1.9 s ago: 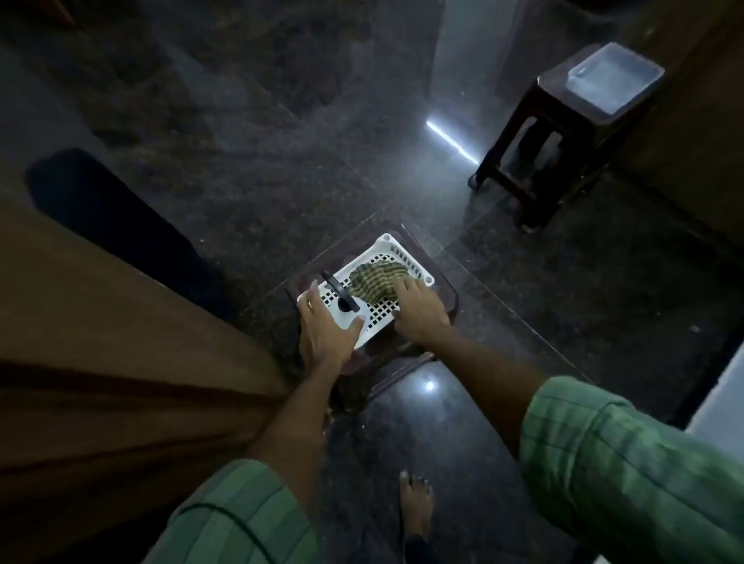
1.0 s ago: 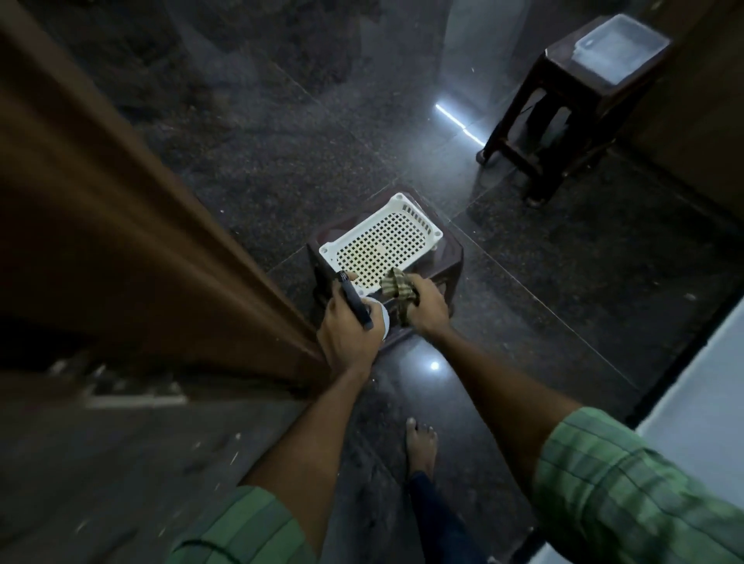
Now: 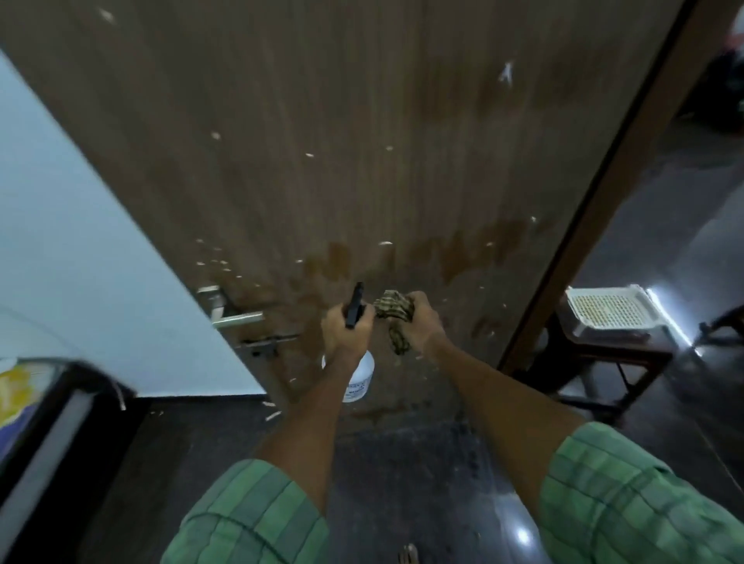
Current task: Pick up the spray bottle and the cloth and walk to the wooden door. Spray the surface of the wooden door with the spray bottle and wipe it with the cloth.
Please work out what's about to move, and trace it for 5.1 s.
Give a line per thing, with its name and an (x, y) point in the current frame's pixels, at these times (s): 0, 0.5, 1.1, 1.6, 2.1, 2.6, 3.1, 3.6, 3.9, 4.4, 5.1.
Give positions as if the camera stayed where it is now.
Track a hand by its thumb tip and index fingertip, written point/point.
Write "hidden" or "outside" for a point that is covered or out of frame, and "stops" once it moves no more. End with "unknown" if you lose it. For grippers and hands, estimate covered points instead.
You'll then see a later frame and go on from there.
white spray bottle with black nozzle: (358, 361) (162, 274) outside outside hidden hidden hidden hidden hidden hidden hidden
checkered cloth: (395, 312) (232, 153) outside hidden hidden hidden hidden hidden hidden hidden hidden
left hand: (368, 306)/(365, 326) (179, 174)/(166, 203) outside unknown
right hand: (399, 321)/(407, 306) (260, 178)/(242, 134) outside unknown

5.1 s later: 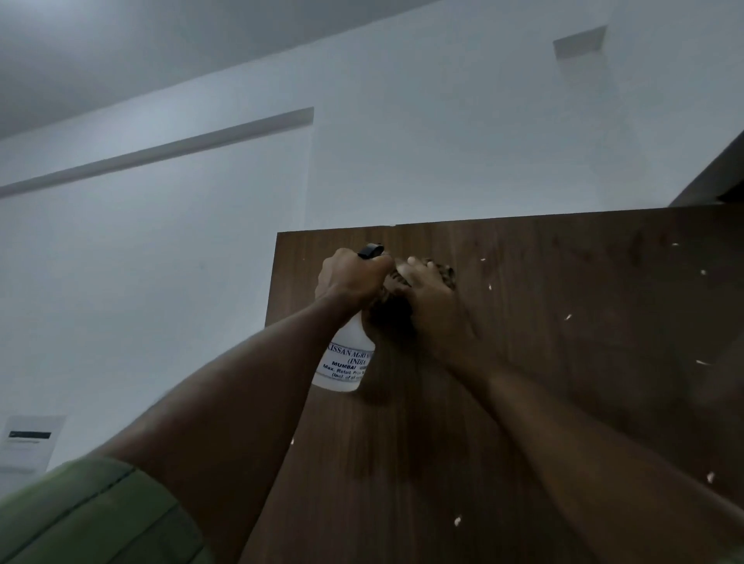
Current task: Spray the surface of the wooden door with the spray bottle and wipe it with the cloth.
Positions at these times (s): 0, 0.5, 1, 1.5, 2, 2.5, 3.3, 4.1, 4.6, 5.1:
white spray bottle with black nozzle: (351, 340) (373, 349) (394, 344) (420, 331) (440, 334) (482, 329) (527, 337) (583, 316) (598, 319) (623, 319)
checkered cloth: (405, 291) (418, 238) (440, 228) (468, 225) (500, 271) (534, 283) (581, 219) (641, 255) (659, 221) (679, 251)
left hand: (388, 255)/(381, 272) (420, 279)/(406, 287) (436, 263)/(423, 277) (461, 248)/(450, 266) (484, 249)/(469, 265) (528, 244)/(514, 261) (580, 264)/(558, 275) (637, 235)/(621, 254) (653, 237)/(637, 252) (683, 241)/(657, 256)
right hand: (416, 303)/(394, 284) (463, 233)/(416, 220) (477, 235)/(443, 210) (498, 242)/(466, 222) (537, 296)/(490, 264) (558, 292)/(523, 277) (618, 211)/(578, 194) (646, 243)/(620, 243) (702, 224)/(653, 207) (693, 260)/(663, 237)

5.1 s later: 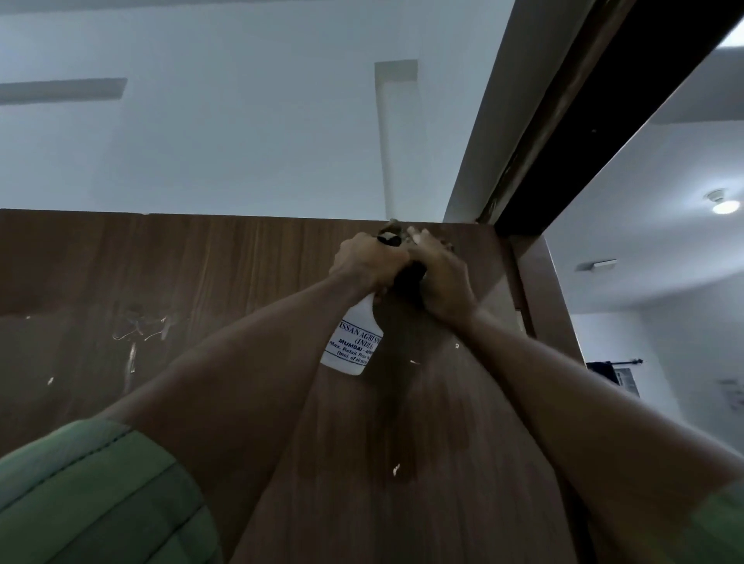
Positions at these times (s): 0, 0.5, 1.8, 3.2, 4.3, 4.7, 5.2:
white spray bottle with black nozzle: (357, 323) (384, 322) (420, 352) (379, 380) (295, 438) (248, 457) (225, 436)
checkered cloth: (410, 262) (433, 281) (487, 268) (431, 351) (359, 292) (334, 282) (306, 340)
left hand: (403, 251)/(389, 264) (429, 246)/(414, 259) (476, 290)/(457, 302) (423, 301)/(406, 315) (354, 348)/(344, 353) (320, 356)/(299, 371) (286, 337)/(274, 350)
right hand: (419, 270)/(400, 248) (459, 290)/(434, 266) (520, 273)/(489, 255) (460, 354)/(440, 338) (395, 299)/(374, 275) (366, 293)/(345, 258) (336, 343)/(301, 318)

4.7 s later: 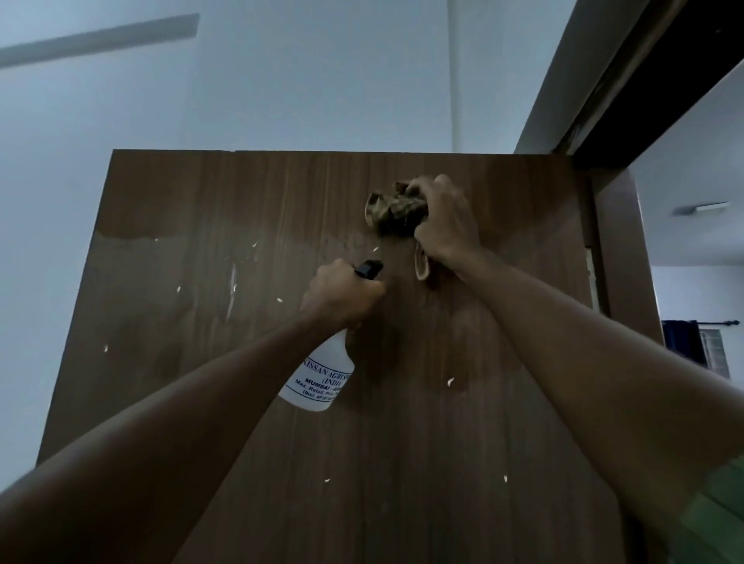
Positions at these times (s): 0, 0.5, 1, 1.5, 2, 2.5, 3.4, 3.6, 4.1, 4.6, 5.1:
white spray bottle with black nozzle: (325, 356) (307, 339) (256, 330) (179, 348) (130, 346) (96, 352) (32, 345) (16, 338) outside outside outside
checkered cloth: (398, 214) (372, 267) (328, 279) (294, 235) (246, 227) (200, 281) (157, 301) (147, 231) (91, 285) (67, 317) (75, 257)
left hand: (384, 280)/(366, 292) (354, 262)/(344, 273) (311, 251)/(300, 265) (238, 267)/(227, 285) (198, 269)/(188, 284) (165, 267)/(158, 282) (107, 266)/(93, 291) (91, 261)/(75, 280) (42, 276)/(30, 305) (14, 291)/outside (20, 350)/(8, 376)
right hand: (428, 225)/(409, 191) (398, 270)/(367, 246) (355, 278)/(326, 254) (325, 246)/(306, 208) (269, 246)/(261, 210) (222, 286)/(198, 258) (175, 275)/(156, 266) (181, 236)/(172, 212) (111, 272)/(103, 257) (81, 296)/(68, 293) (105, 257)/(88, 226)

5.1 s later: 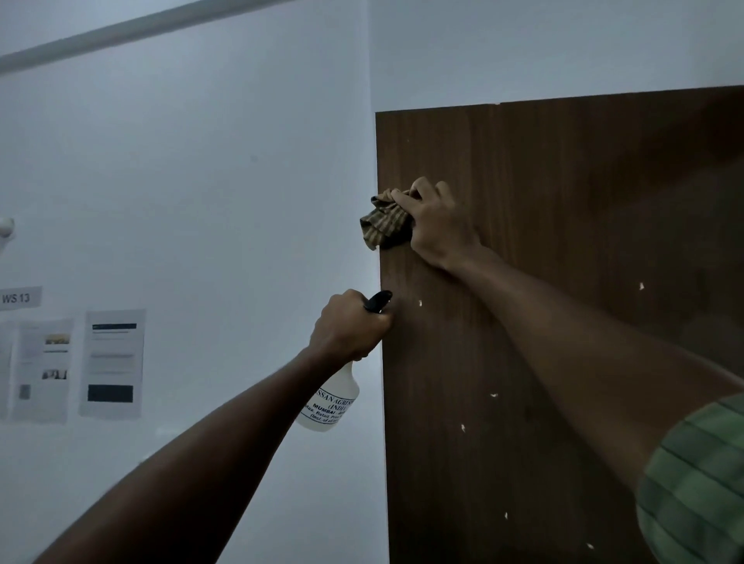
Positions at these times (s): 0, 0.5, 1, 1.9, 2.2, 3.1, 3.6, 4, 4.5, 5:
white spray bottle with black nozzle: (336, 383) (346, 383) (355, 379) (413, 373) (437, 362) (528, 345) (556, 326) (571, 326) (611, 324) (644, 320)
checkered cloth: (388, 220) (398, 348) (410, 333) (485, 304) (488, 342) (586, 348) (631, 331) (645, 311) (687, 241) (697, 315)
left hand: (388, 306)/(370, 330) (384, 303)/(371, 326) (398, 300)/(383, 325) (446, 296)/(444, 315) (470, 286)/(465, 303) (569, 267)/(556, 285) (589, 249)/(579, 268) (626, 249)/(597, 265) (689, 250)/(648, 261) (684, 241)/(662, 262)
right hand: (423, 218)/(399, 189) (420, 333)/(390, 321) (434, 314)/(407, 295) (508, 292)/(482, 284) (512, 322)/(492, 318) (598, 332)/(577, 330) (641, 312)/(617, 311) (666, 314)/(636, 309) outside/(709, 223) (729, 305)/(692, 299)

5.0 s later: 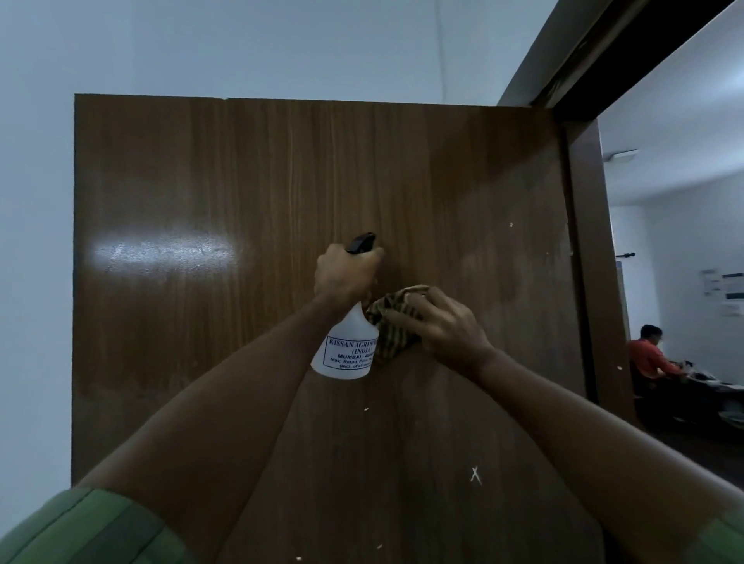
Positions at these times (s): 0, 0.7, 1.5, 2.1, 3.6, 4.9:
white spray bottle with black nozzle: (350, 327) (413, 313) (475, 310) (508, 316) (534, 396) (502, 405)
checkered cloth: (396, 320) (469, 250) (529, 224) (552, 268) (560, 289) (512, 295)
left hand: (380, 250)/(372, 269) (445, 241)/(438, 258) (514, 242)/(506, 260) (543, 251)/(539, 267) (559, 326)/(558, 344) (514, 330)/(510, 352)
right hand: (420, 310)/(393, 305) (498, 261)/(479, 240) (568, 238)/(542, 214) (579, 279)/(560, 260) (594, 290)/(570, 269) (539, 296)/(531, 274)

